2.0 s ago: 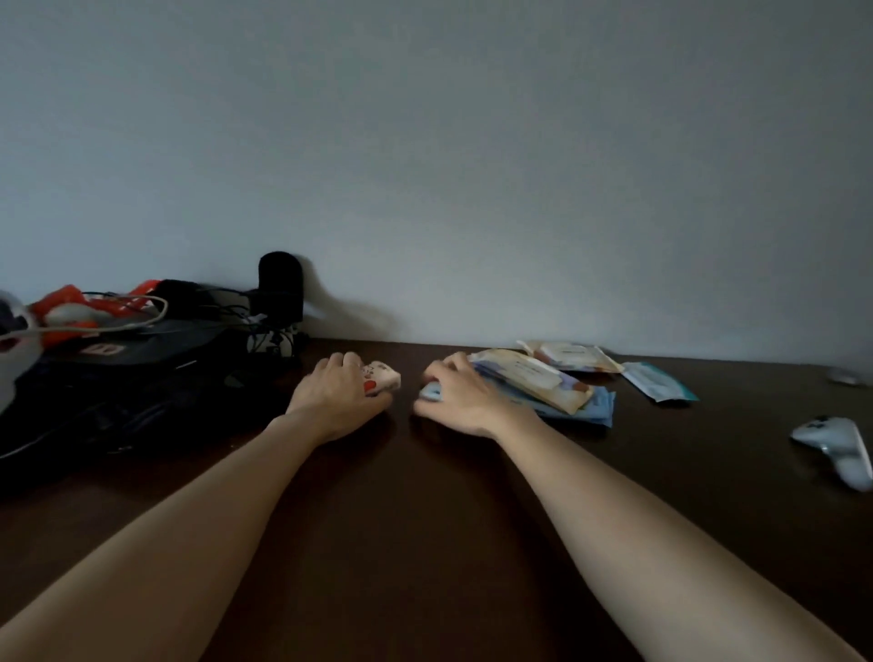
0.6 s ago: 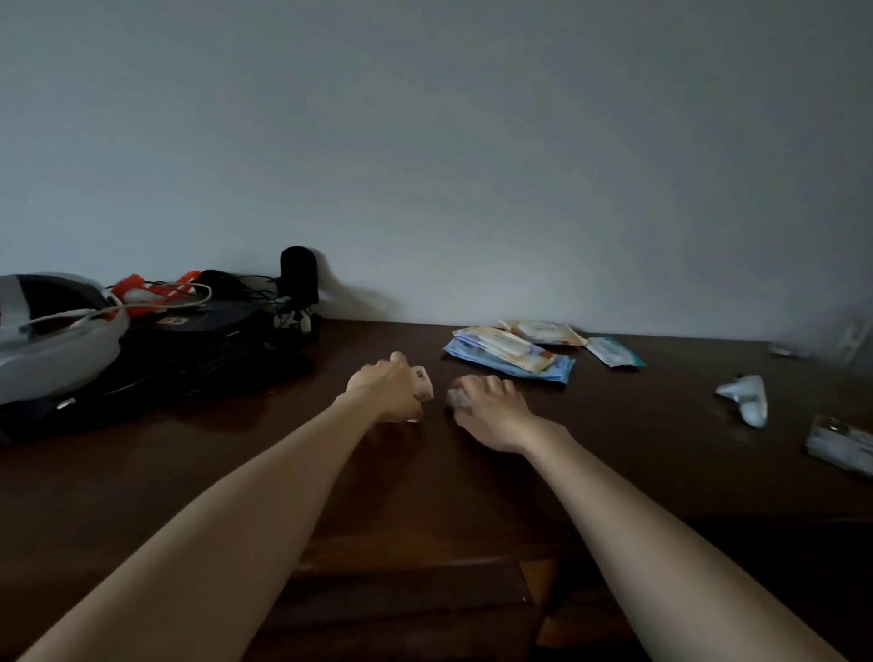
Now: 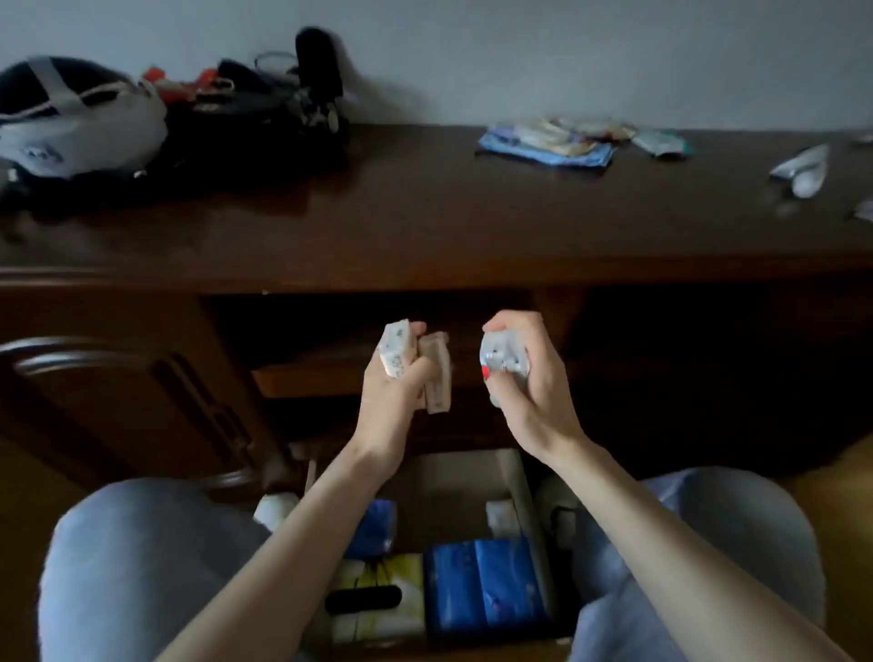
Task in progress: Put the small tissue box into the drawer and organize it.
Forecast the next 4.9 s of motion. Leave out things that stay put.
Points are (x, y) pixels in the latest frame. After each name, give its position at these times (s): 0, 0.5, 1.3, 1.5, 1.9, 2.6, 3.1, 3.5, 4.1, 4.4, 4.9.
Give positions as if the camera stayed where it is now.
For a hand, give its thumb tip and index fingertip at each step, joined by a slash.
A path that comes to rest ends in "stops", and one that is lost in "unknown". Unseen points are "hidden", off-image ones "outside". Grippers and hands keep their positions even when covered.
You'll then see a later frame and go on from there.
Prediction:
small white tissue packs with red print: (416, 362) (412, 545) (422, 570) (413, 544) (410, 546) (404, 533) (419, 531) (430, 508) (433, 536) (435, 533) (448, 531)
small pale tissue packs: (503, 358) (482, 543) (455, 562) (471, 499) (464, 520) (468, 513) stops
left hand: (432, 367)/(430, 331) (399, 502)/(436, 528) (428, 547)/(429, 552) (414, 529)/(412, 524) (413, 529)/(413, 529) (397, 518)/(404, 519) (419, 517)/(421, 519) (424, 479)/(418, 487) (395, 504)/(402, 498) (418, 530)/(413, 509) (440, 529)/(435, 510)
right hand: (491, 371)/(488, 329) (477, 512)/(466, 522) (450, 550)/(446, 521) (474, 498)/(469, 470) (475, 507)/(460, 494) (417, 517)/(408, 494) (419, 513)/(412, 482) (437, 514)/(430, 490) (437, 529)/(436, 520) (482, 498)/(469, 485) (473, 512)/(468, 490)

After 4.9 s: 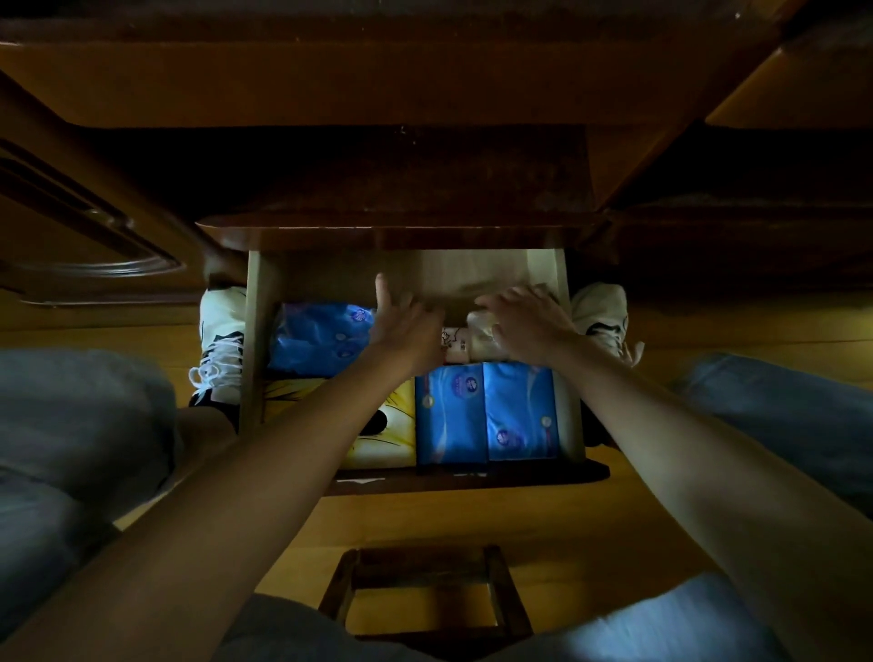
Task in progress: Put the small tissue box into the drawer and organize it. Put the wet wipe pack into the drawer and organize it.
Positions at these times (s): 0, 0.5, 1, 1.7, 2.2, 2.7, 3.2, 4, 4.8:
light blue wet wipe pack: hidden hidden hidden hidden hidden hidden hidden (397, 386) (386, 442)
cream wet wipe pack with white lid: hidden hidden hidden hidden hidden hidden hidden (288, 253) (364, 361)
right hand: (487, 329)/(482, 299) (475, 330)/(485, 327) (495, 314)/(487, 281) (667, 22)/(615, 8) unknown

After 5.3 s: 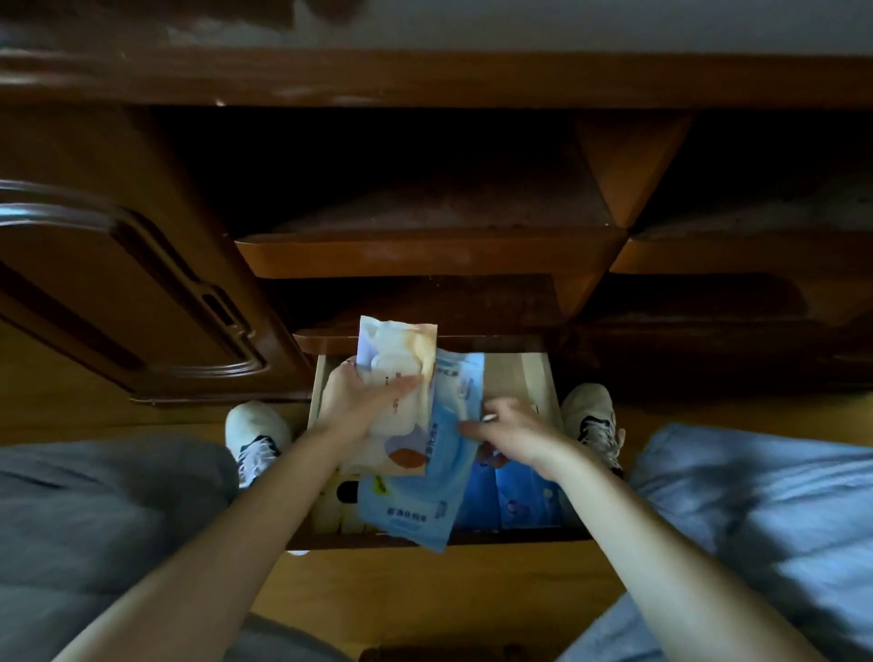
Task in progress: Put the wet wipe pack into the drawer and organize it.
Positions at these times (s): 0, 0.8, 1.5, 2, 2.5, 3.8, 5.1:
light blue wet wipe pack: (436, 457) (474, 371) (460, 379) (467, 382) (465, 381) (425, 378) (425, 378)
cream wet wipe pack with white lid: (391, 393) (307, 400) (300, 402) (314, 398) (315, 403) (414, 395) (463, 378)
left hand: (420, 376)/(397, 381) (318, 379)/(301, 382) (310, 383)/(295, 386) (322, 380)/(306, 383) (323, 388)/(305, 391) (380, 411)/(373, 410) (368, 481)/(367, 439)
right hand: (457, 421)/(459, 423) (479, 381)/(475, 376) (457, 389)/(455, 366) (473, 399)/(478, 385) (462, 387)/(469, 369) (440, 399)/(446, 397) (461, 408)/(459, 376)

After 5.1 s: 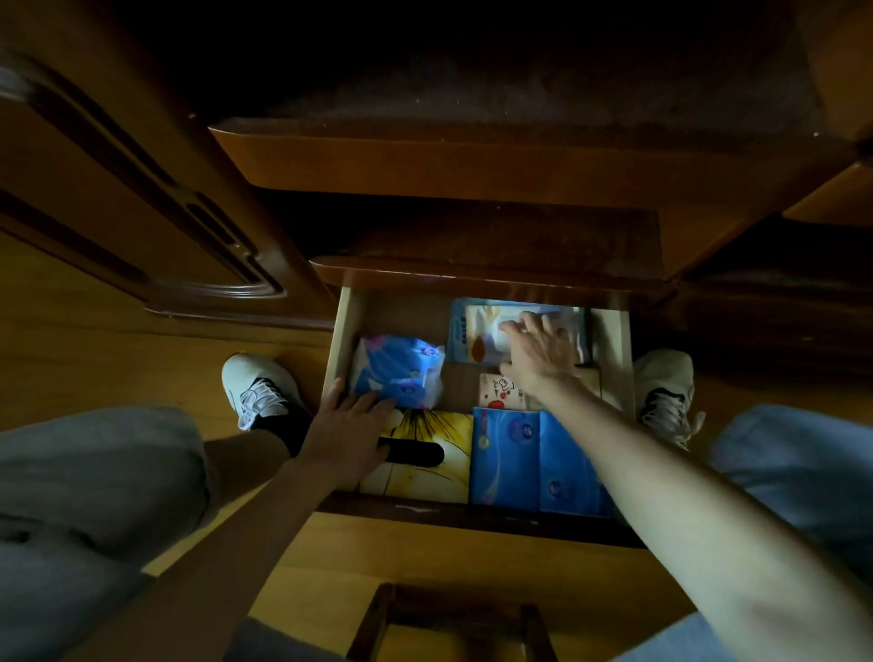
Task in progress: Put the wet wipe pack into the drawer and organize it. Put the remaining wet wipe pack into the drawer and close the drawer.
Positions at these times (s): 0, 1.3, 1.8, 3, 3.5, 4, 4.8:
cream wet wipe pack with white lid: (516, 332) hidden hidden hidden hidden (519, 352) (519, 352)
cream wet wipe pack with white lid: hidden outside outside outside outside hidden (392, 335)
white and teal wet wipe pack: hidden outside outside outside outside hidden (423, 410)
left hand: (391, 440)/(394, 390) outside outside outside outside unknown
right hand: (506, 362)/(508, 324) outside outside outside unknown

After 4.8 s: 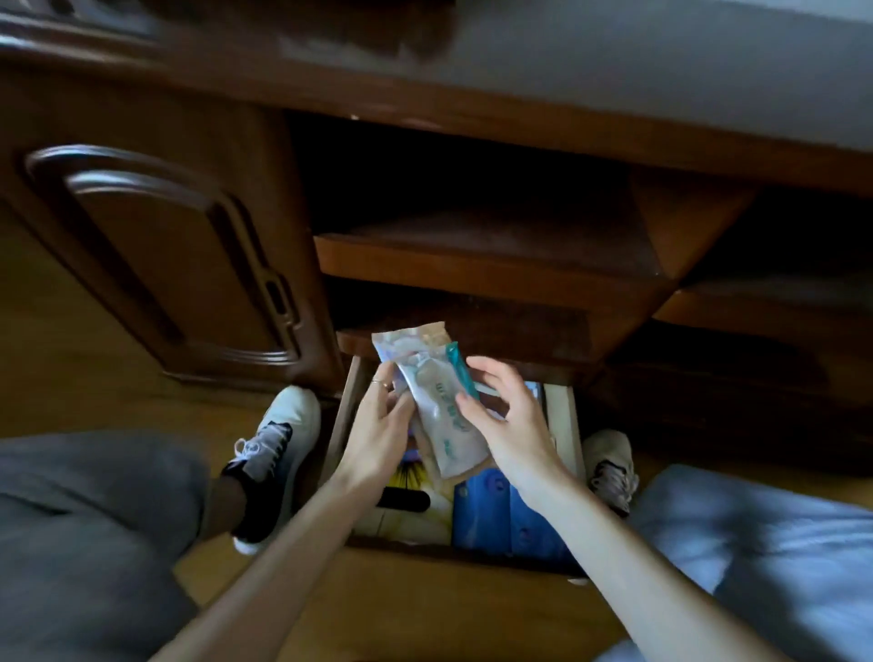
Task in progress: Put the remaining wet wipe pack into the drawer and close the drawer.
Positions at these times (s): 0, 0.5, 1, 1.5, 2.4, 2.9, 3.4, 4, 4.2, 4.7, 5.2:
cream wet wipe pack with white lid: (420, 369) (455, 444) (498, 393) (496, 396) (479, 391) (479, 391) (479, 391) (479, 391) (479, 391) (479, 391) hidden
white and teal wet wipe pack: (445, 410) (404, 451) (379, 437) (389, 423) (498, 397) (499, 394) (498, 388) (498, 388) (498, 388) hidden hidden
wooden drawer: (454, 467) (454, 467) (454, 467) (454, 467) (454, 467) (454, 467) (454, 467) (454, 445) (456, 440) (460, 427) (460, 401)
left hand: (413, 382)/(426, 349) (415, 418)/(413, 418) (379, 410)/(379, 407) (381, 400)/(381, 395) (375, 423)/(377, 421) (383, 442)/(383, 424) (397, 580)/(406, 490) (377, 531)/(400, 484) (382, 520)/(400, 491) (387, 479)/(400, 466) (400, 439)/(407, 417)
right hand: (456, 395)/(464, 360) (457, 445)/(450, 437) (499, 404)/(499, 406) (499, 422)/(495, 422) (488, 400)/(491, 406) (487, 390)/(482, 410) (482, 577)/(480, 552) (479, 542)/(488, 532) (486, 526)/(496, 529) (485, 504)/(491, 494) (494, 453)/(495, 434)

